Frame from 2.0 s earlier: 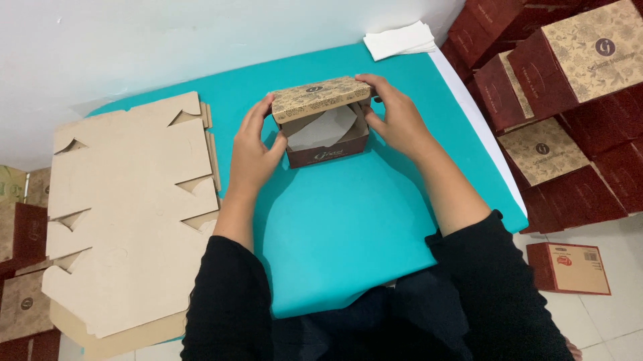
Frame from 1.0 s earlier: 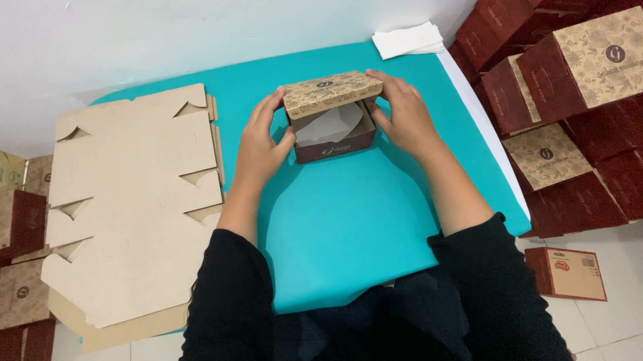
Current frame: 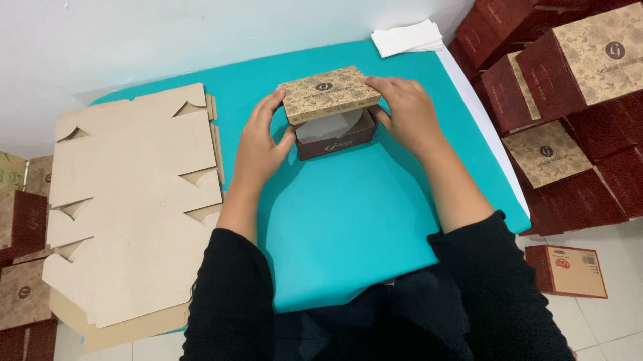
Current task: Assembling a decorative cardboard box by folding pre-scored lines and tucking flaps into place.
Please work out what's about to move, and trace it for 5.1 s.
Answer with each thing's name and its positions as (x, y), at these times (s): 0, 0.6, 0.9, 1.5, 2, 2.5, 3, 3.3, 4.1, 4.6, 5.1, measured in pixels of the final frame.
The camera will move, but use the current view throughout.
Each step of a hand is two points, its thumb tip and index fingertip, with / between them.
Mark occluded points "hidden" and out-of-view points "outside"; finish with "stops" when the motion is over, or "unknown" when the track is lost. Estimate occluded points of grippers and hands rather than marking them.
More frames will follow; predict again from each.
left hand: (288, 129)/(284, 90) (287, 128)/(295, 93) (293, 130)/(299, 97) (283, 121)/(288, 86) (282, 126)/(285, 88) (280, 121)/(284, 86) (281, 123)/(285, 86) (291, 123)/(296, 90) (294, 128)/(292, 93) (292, 131)/(296, 95) (272, 125)/(275, 88)
right hand: (376, 106)/(368, 79) (373, 100)/(367, 83) (376, 99)/(368, 80) (382, 103)/(371, 81) (368, 111)/(365, 72) (373, 113)/(364, 82) (377, 112)/(368, 82) (377, 112)/(370, 82) (382, 113)/(373, 82) (378, 123)/(373, 92) (364, 124)/(356, 92)

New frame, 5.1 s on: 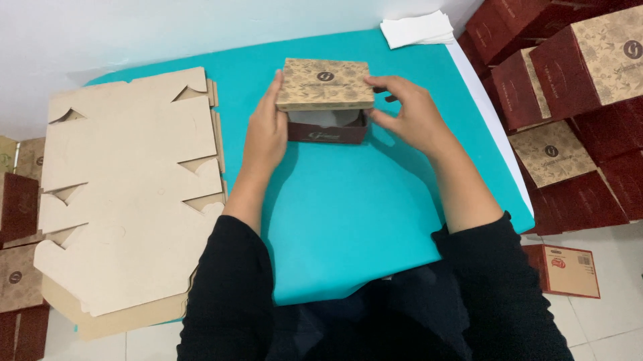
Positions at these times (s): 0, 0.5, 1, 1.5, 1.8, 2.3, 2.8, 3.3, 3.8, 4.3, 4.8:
maroon cardboard box with floral tan lid: (325, 100) (314, 115) (305, 108) (305, 105) (301, 102) (300, 102) (300, 104) (302, 102) (302, 105) (306, 115) (313, 111)
left hand: (277, 111)/(281, 72) (269, 115)/(244, 82) (328, 145)/(316, 145) (323, 134)/(312, 148) (323, 134)/(338, 122) (337, 138)/(338, 131) (339, 138)/(333, 134) (332, 145)/(319, 138) (240, 109)/(232, 105) (261, 118)/(257, 109) (266, 122)/(267, 113)
right hand: (372, 113)/(365, 79) (359, 117)/(351, 102) (362, 115)/(356, 107) (356, 118)/(353, 109) (359, 107)/(356, 107) (357, 109)/(354, 108) (351, 112)/(351, 112) (355, 112)/(357, 114) (359, 104)/(353, 107) (332, 130)/(331, 89) (342, 130)/(329, 111)

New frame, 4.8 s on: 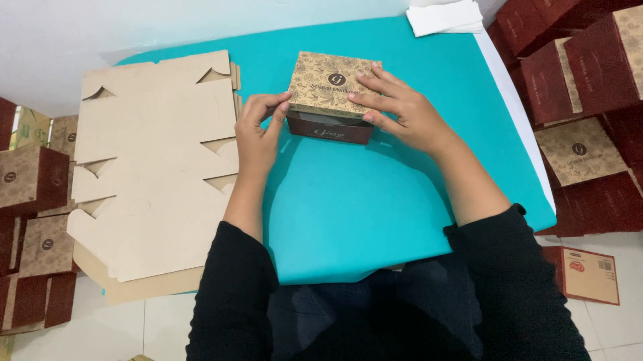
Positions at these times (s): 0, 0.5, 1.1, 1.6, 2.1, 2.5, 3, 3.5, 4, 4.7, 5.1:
maroon cardboard box with floral tan lid: (335, 96) (337, 93) (336, 93) (337, 93) (342, 93) (345, 92) (346, 93) (351, 93) stops
left hand: (287, 106)/(288, 96) (296, 117)/(288, 87) (286, 115)/(293, 95) (312, 129)/(300, 99) (312, 128)/(298, 100) (308, 120)/(297, 108) (334, 123)/(309, 100) (334, 126)/(318, 89) (324, 120)/(319, 98) (318, 114)/(321, 95) (320, 113)/(310, 84)
right hand: (363, 116)/(351, 97) (375, 99)/(362, 90) (373, 94)/(361, 89) (374, 106)/(368, 90) (375, 96)/(373, 87) (376, 91)/(375, 83) (349, 108)/(353, 101) (354, 112)/(357, 99) (401, 100)/(405, 90) (399, 119)/(397, 110) (398, 115)/(398, 106)

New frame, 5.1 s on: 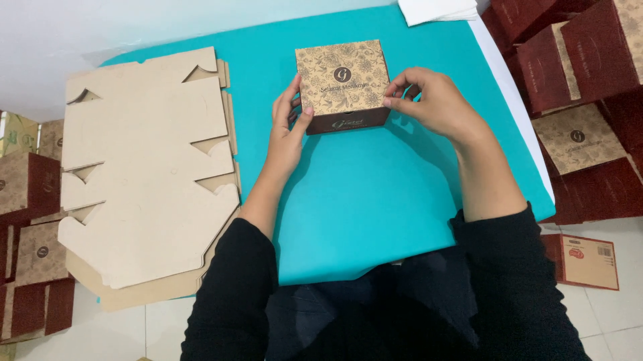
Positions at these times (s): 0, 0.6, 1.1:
maroon cardboard box with floral tan lid: (344, 85) (328, 63) (385, 63)
left hand: (312, 105)/(301, 75) (307, 107)/(271, 75) (367, 141)/(313, 80)
right hand: (392, 104)/(392, 95) (384, 80)/(400, 48) (389, 117)/(417, 83)

